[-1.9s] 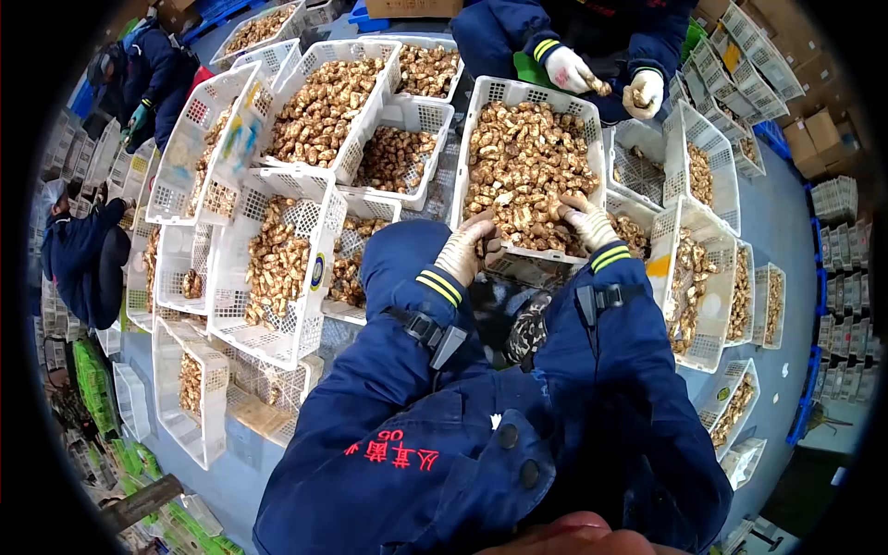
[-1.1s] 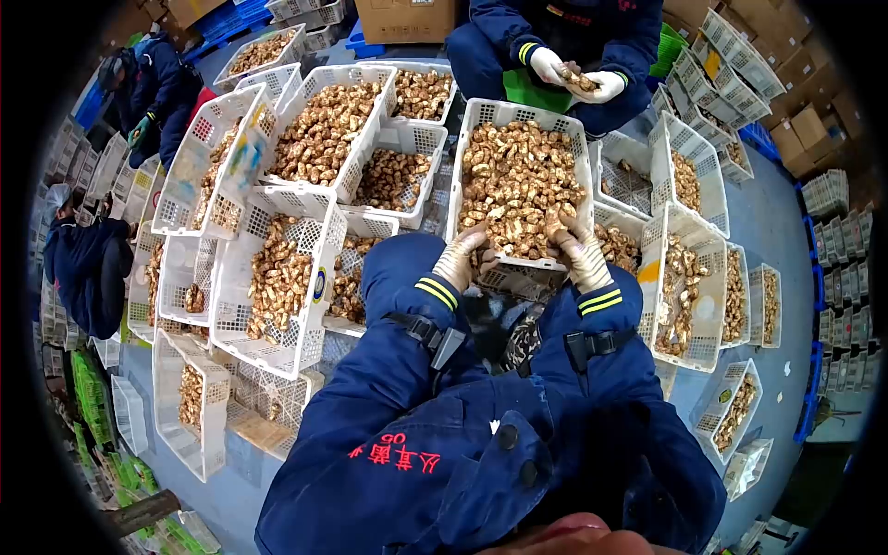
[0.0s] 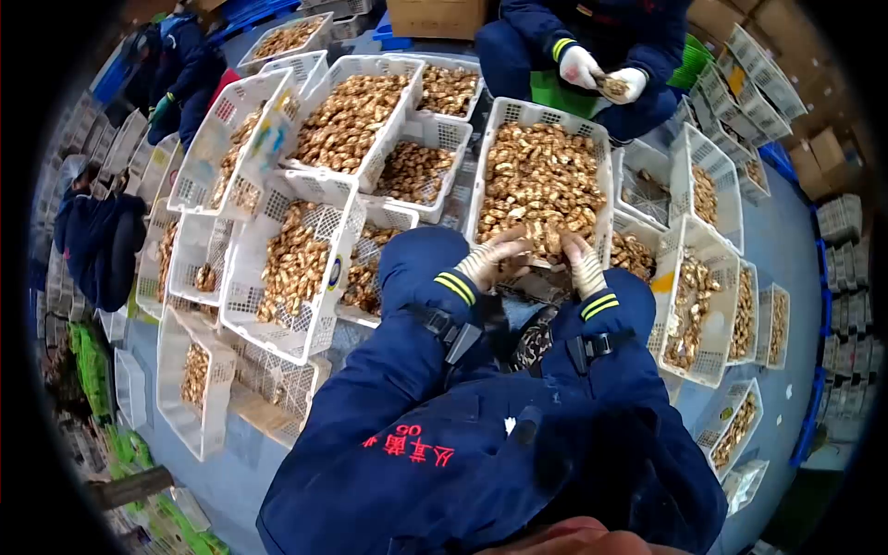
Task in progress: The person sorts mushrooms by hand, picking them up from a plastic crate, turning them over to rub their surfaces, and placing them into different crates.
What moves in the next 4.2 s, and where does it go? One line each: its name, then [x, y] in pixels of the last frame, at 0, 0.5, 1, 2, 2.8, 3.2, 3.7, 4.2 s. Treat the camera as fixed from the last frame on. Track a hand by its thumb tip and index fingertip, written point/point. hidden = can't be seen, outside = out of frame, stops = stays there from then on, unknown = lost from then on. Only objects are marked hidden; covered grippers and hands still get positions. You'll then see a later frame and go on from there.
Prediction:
small handful of brown mushrooms: [524, 250] [512, 258] [515, 239] [388, 218] hidden hidden hidden hidden
left hand: [519, 244]/[524, 232] [519, 248]/[520, 237] [500, 231]/[516, 214] [384, 197]/[392, 191] [509, 228]/[508, 221] [507, 226]/[507, 220] [506, 221]/[507, 218] [500, 217]/[505, 216]
right hand: [567, 240]/[558, 232] [538, 257]/[534, 248] [549, 247]/[543, 241] [558, 240]/[556, 229] [540, 255]/[544, 238] [553, 231]/[555, 209] [537, 252]/[547, 236] [525, 234]/[519, 222]

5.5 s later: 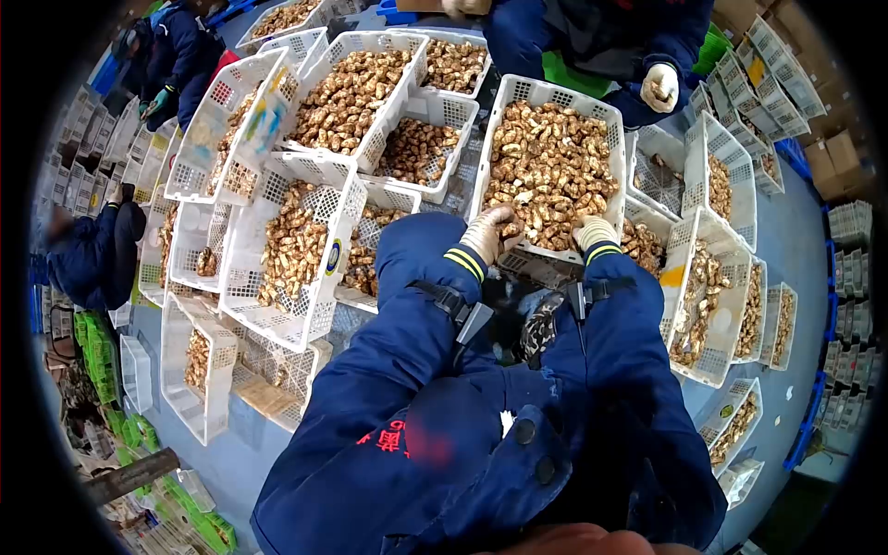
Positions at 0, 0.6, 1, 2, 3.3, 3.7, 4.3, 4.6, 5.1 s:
small handful of brown mushrooms: [509, 230] [511, 233] [526, 237] [518, 233] [519, 229] [382, 198] [340, 203] hidden hidden
left hand: [509, 208]/[510, 204] [514, 211]/[517, 207] [534, 219]/[537, 213] [520, 217]/[515, 205] [516, 214]/[512, 201] [376, 174]/[375, 165] [333, 182]/[337, 179] [500, 199]/[503, 189] [506, 220]/[510, 207]
right hand: [574, 232]/[579, 228] [562, 224]/[567, 215] [555, 211]/[547, 202] [557, 242]/[559, 225] [547, 215]/[538, 210] [538, 264]/[537, 264] [537, 218]/[533, 210] [566, 202]/[555, 192] [546, 222]/[535, 213]

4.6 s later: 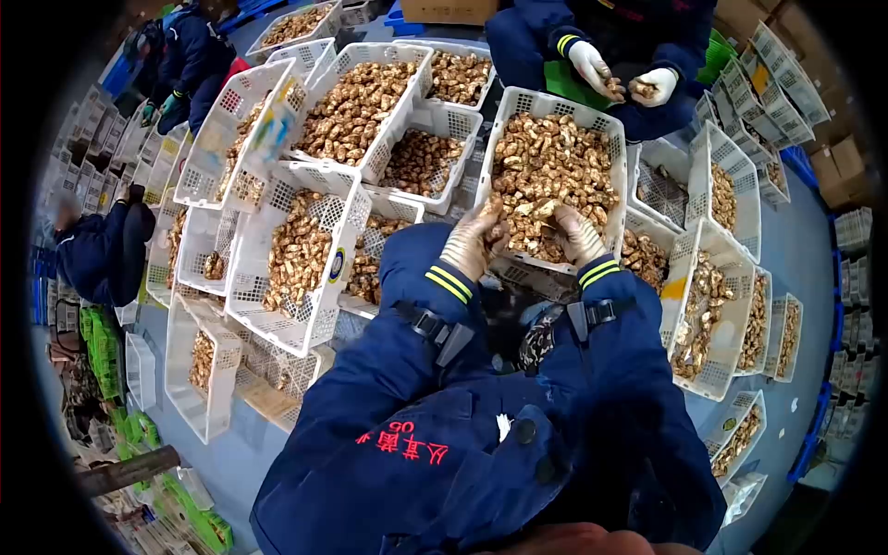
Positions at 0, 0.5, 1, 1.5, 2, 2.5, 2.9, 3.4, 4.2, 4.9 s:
handful of brown mushrooms: [495, 229] [507, 241] [515, 237] [515, 247] [520, 258] [504, 265] [497, 275] [499, 277] [524, 281] [515, 274]
left hand: [496, 211]/[499, 202] [502, 232]/[507, 219] [510, 240]/[505, 219] [493, 222]/[522, 226] [483, 225]/[521, 230] [491, 240]/[511, 239] [493, 244]/[505, 238] [499, 254]/[509, 245] [515, 297]/[542, 290] [485, 236]/[525, 243]
right hand: [563, 214]/[553, 205] [541, 235]/[531, 226] [539, 242]/[533, 216] [546, 241]/[544, 218] [569, 260]/[570, 238] [517, 256]/[522, 227] [336, 253]/[336, 195] [520, 255]/[528, 231] [535, 260]/[541, 245] [519, 275]/[534, 246]

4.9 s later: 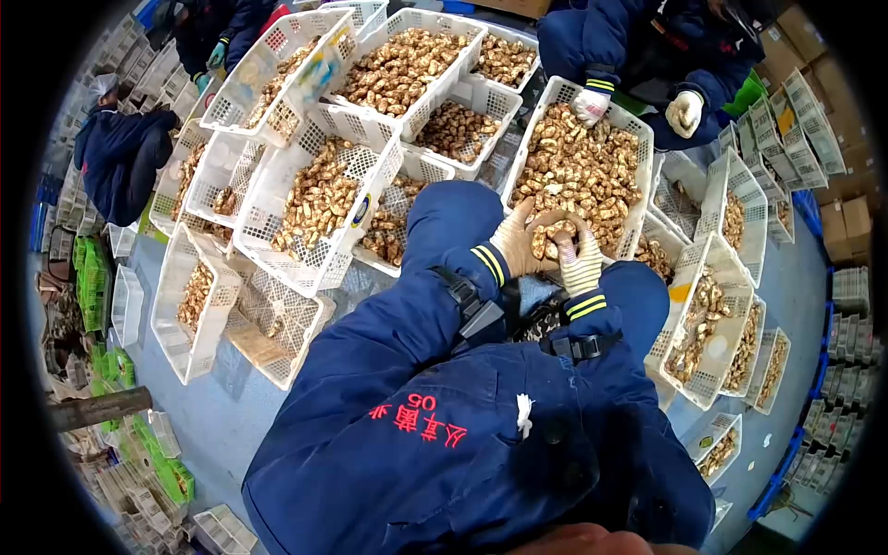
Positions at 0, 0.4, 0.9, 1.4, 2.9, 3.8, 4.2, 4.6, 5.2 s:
handful of brown mushrooms: [547, 240] [542, 232] [546, 234] [549, 245] [482, 171] hidden hidden hidden hidden
left hand: [524, 199]/[560, 212] [538, 205]/[553, 210] [545, 220]/[551, 214] [556, 223]/[561, 226] [470, 142]/[489, 141] [535, 181]/[541, 184] [538, 188]/[543, 187] stops
right hand: [556, 237]/[570, 215] [618, 210]/[611, 201] [605, 211]/[604, 206] [572, 219]/[580, 209] [586, 205]/[581, 204] [566, 210]/[563, 206] [585, 191]/[581, 197] [573, 237]/[572, 218] [573, 206]/[577, 203]

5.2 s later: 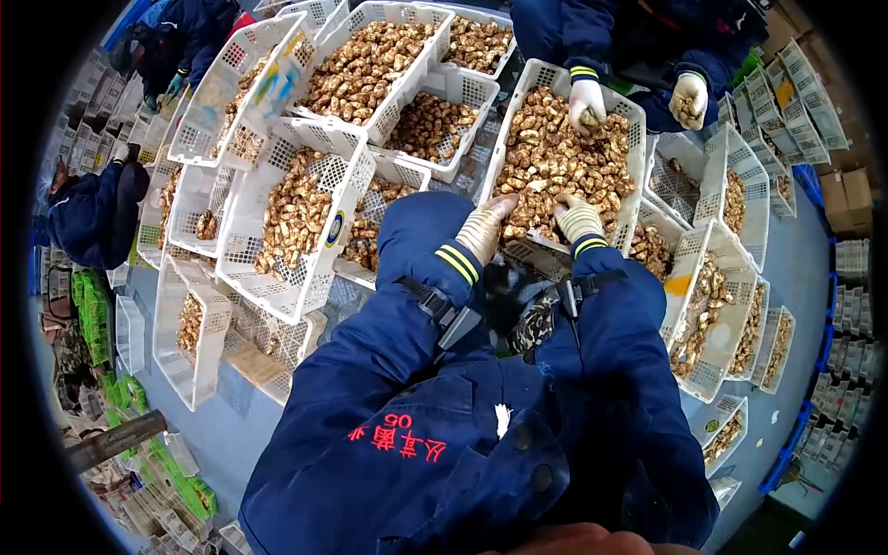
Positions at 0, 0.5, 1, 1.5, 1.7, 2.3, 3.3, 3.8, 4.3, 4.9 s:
handful of brown mushrooms: [513, 226] [516, 222] [516, 217] [517, 218] [518, 219] [525, 226] [373, 101] [529, 224] [542, 242] [537, 240]
handful of brown and white mushrooms: hidden hidden hidden hidden hidden [559, 211] [559, 227] [583, 232] stops
left hand: [512, 200]/[517, 194] [509, 195]/[516, 191] [507, 197]/[514, 190] [509, 197]/[516, 191] [512, 195]/[520, 191] [520, 204]/[530, 206] [351, 82]/[375, 79] [513, 192]/[539, 200] [525, 211]/[553, 217] [504, 200]/[551, 213]
right hand: [559, 206]/[563, 200] [550, 196]/[552, 189] [544, 226]/[538, 210] [536, 221]/[524, 207] [550, 194]/[544, 183] [566, 202]/[553, 199] [573, 211]/[560, 206] [599, 218]/[584, 209] stops

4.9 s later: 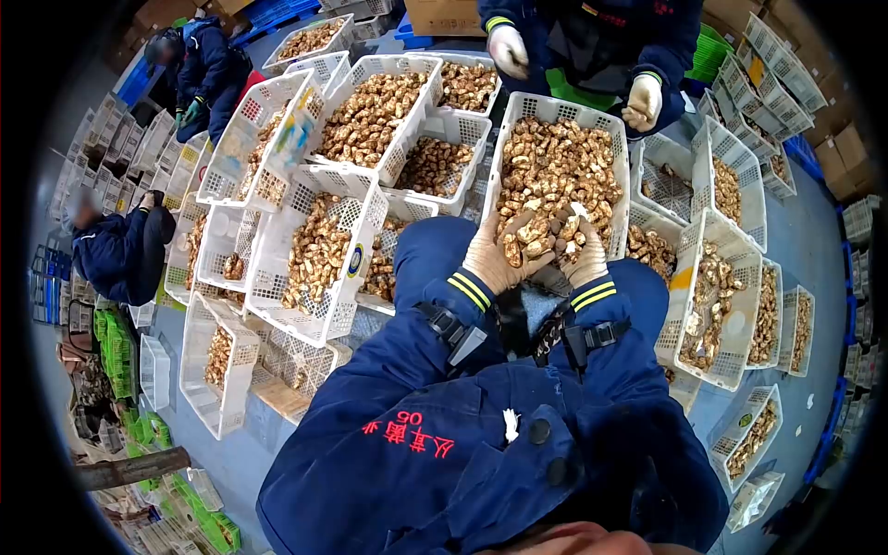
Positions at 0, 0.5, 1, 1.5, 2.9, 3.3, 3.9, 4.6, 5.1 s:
handful of brown mushrooms: [526, 239] [519, 237] [393, 116] [353, 148] hidden hidden hidden hidden hidden
handful of brown and white mushrooms: [570, 236] [566, 236] [563, 236] [557, 239] [611, 267] [603, 263] [680, 353] hidden hidden
left hand: [493, 208]/[535, 214] [501, 215]/[524, 215] [391, 111]/[386, 103] [334, 151]/[351, 147] [532, 311]/[544, 299] [591, 293]/[588, 273] [523, 254]/[526, 248] [526, 258]/[531, 253] [533, 258]/[538, 255]
right hand: [582, 217]/[571, 210] [576, 221]/[566, 214] [573, 220]/[564, 215] [565, 225]/[555, 223] [628, 248]/[611, 235] [620, 249]/[606, 236] [689, 349]/[680, 346] [558, 228]/[559, 221] [559, 237]/[566, 235]

